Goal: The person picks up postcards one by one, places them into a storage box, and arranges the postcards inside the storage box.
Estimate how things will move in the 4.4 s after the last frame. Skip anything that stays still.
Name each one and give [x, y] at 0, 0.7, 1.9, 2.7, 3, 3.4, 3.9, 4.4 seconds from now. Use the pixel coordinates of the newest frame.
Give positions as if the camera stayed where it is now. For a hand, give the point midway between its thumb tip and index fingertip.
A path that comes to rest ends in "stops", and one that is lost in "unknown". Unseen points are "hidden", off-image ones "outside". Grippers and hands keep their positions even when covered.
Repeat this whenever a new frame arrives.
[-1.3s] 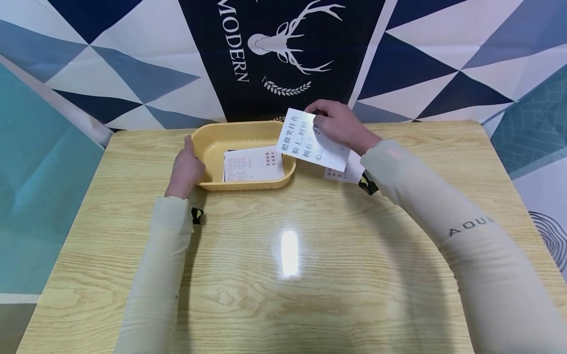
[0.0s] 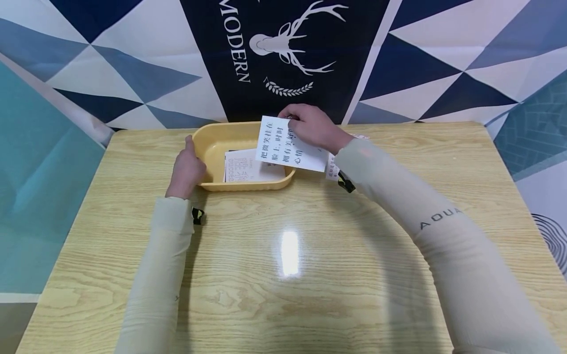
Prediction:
white postcard with large dark green characters: [293, 144] [278, 146] [263, 148] [257, 151] [255, 149] [252, 154] [252, 161] [253, 165]
right hand: [293, 120] [276, 123] [259, 126] [252, 129] [250, 128] [248, 133] [248, 142] [249, 147]

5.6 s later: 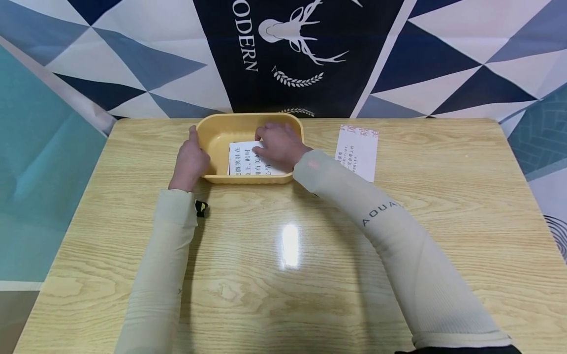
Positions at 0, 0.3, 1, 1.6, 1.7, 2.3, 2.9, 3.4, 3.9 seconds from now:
right hand: [264, 146] [268, 150] [271, 149] [286, 129] [292, 125] [339, 127] [371, 136] [378, 142] [378, 142]

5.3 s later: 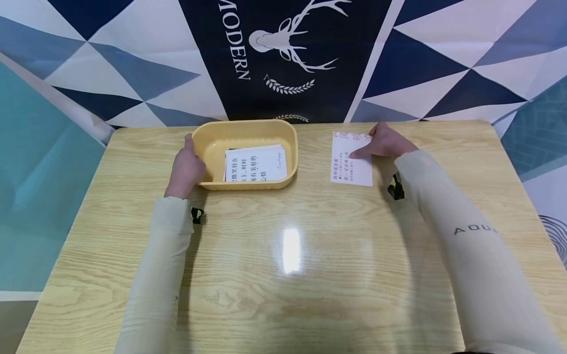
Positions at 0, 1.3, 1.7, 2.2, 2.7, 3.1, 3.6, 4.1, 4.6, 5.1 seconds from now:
pale postcard with red text and pink border: [352, 159] [367, 162] [367, 161] [373, 163] [371, 162] [366, 160] [363, 160] [355, 157] [340, 152] [326, 148]
right hand: [371, 145] [383, 134] [386, 136] [384, 137] [379, 135] [370, 133] [363, 131] [353, 128] [336, 124] [321, 121]

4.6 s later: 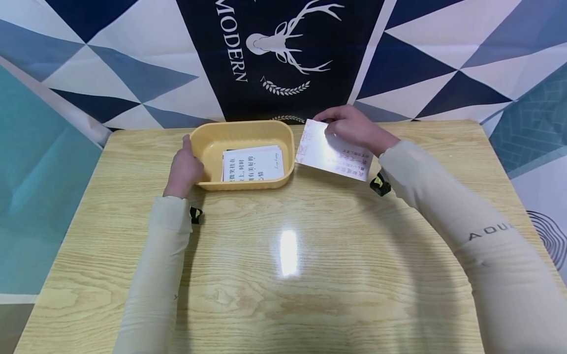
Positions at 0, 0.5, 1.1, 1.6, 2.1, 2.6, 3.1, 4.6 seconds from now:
pale postcard with red text and pink border: [335, 150] [322, 147] [304, 143] [287, 143] [271, 144] [256, 145] [251, 150] [249, 163]
right hand: [331, 124] [317, 122] [297, 117] [277, 119] [260, 120] [246, 121] [238, 128] [239, 146]

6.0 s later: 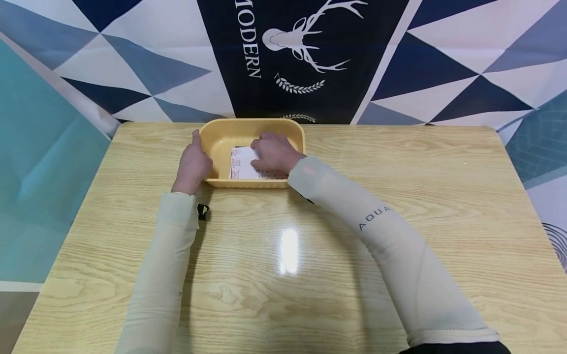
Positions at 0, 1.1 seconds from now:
right hand: [261, 156] [277, 148]

